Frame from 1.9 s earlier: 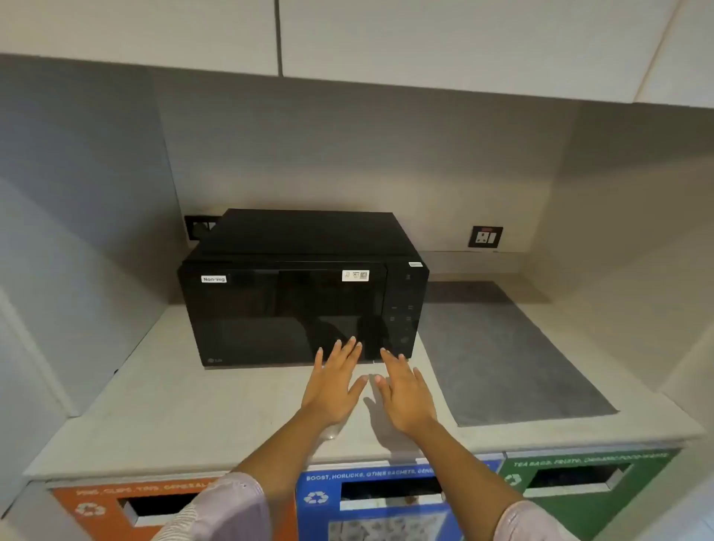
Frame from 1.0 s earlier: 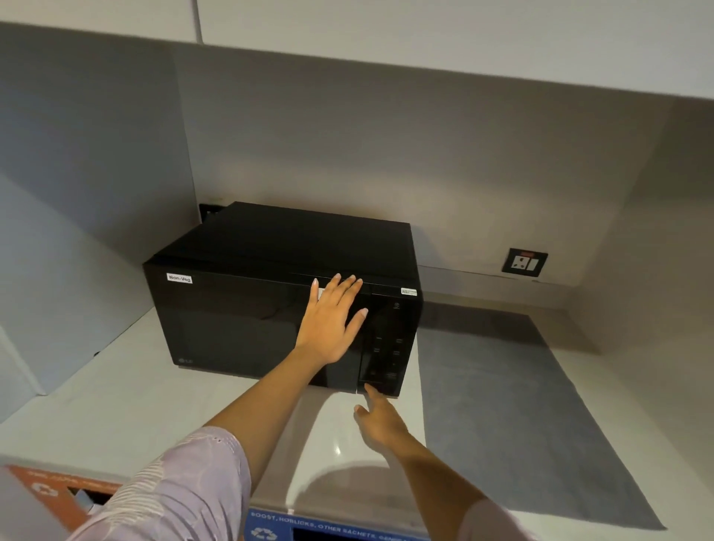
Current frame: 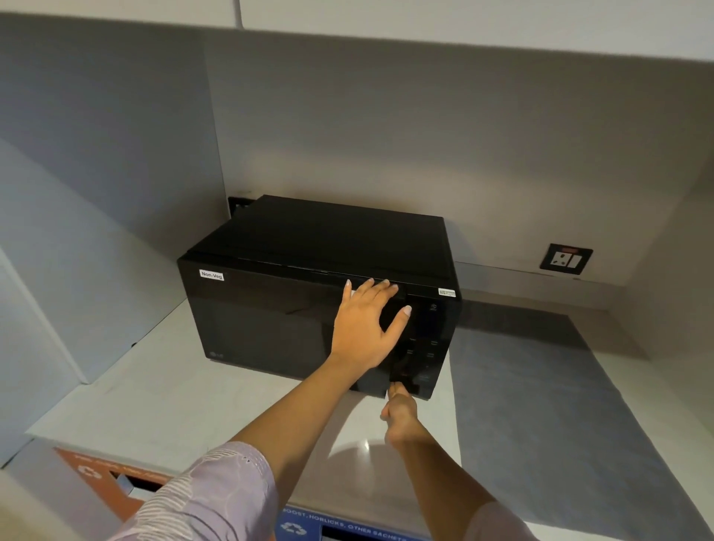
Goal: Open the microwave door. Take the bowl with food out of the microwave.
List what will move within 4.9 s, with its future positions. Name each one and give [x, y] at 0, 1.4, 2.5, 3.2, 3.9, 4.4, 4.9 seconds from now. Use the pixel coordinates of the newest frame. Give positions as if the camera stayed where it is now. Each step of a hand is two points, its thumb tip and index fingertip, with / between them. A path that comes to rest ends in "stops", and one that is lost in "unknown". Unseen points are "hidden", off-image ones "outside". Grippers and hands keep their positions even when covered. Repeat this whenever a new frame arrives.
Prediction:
black microwave door: [293, 328] [87, 430] [113, 389] stops
glass bowl with orange food: hidden [312, 294] [312, 294] [312, 294] [306, 299] [290, 320] [309, 374]
left hand: [405, 306]/[396, 286] [210, 360]/[180, 286] [244, 347]/[235, 322] [306, 308]/[285, 290] [315, 314]/[302, 295] [297, 348]/[282, 314] [318, 412]/[307, 360]
right hand: [390, 389]/[390, 389] [138, 404]/[130, 382] [257, 370]/[268, 345] [324, 309]/[335, 294] [325, 295]/[321, 291] [314, 320]/[313, 313] [339, 377]/[341, 369]

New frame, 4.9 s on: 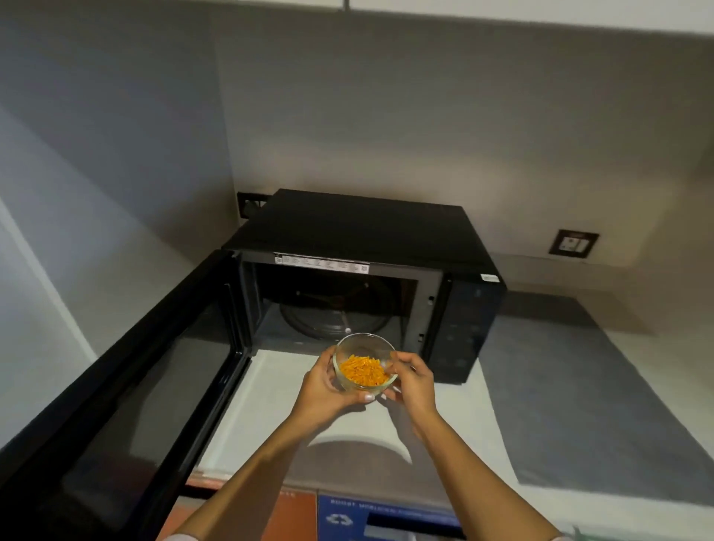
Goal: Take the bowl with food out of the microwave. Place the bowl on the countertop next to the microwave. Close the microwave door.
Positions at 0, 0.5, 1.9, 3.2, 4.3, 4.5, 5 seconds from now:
black microwave door: [134, 413] [134, 413] [134, 413] [134, 413] [134, 413] [120, 409] [220, 419]
glass bowl with orange food: [365, 365] [466, 400] [582, 362] [578, 367] stops
left hand: [377, 402]/[355, 351] [480, 444]/[455, 378] [586, 391]/[563, 350] [530, 317]/[517, 265] [252, 306]/[204, 262] [275, 309]/[214, 263] [299, 284]/[245, 277]
right hand: [388, 366]/[388, 358] [492, 408]/[492, 398] [596, 369]/[599, 362] [538, 273]/[529, 247] [354, 293]/[351, 250] stops

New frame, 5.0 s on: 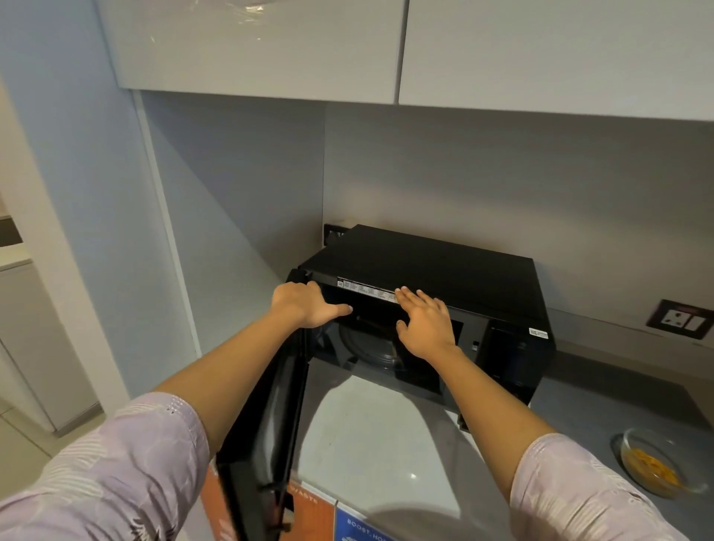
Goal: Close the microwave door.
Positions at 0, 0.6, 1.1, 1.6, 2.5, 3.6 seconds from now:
black microwave door: [269, 407] [364, 368] [374, 353] [374, 344] stops
left hand: [349, 305]/[309, 293] [388, 310]/[362, 284] [400, 298]/[398, 276] [417, 313]/[407, 278] [417, 315]/[411, 279] [430, 304]/[421, 261]
right hand: [398, 319]/[399, 286] [392, 306]/[399, 287] [404, 301]/[402, 286] [416, 301]/[424, 288] [404, 319]/[426, 289] [438, 310]/[448, 278]

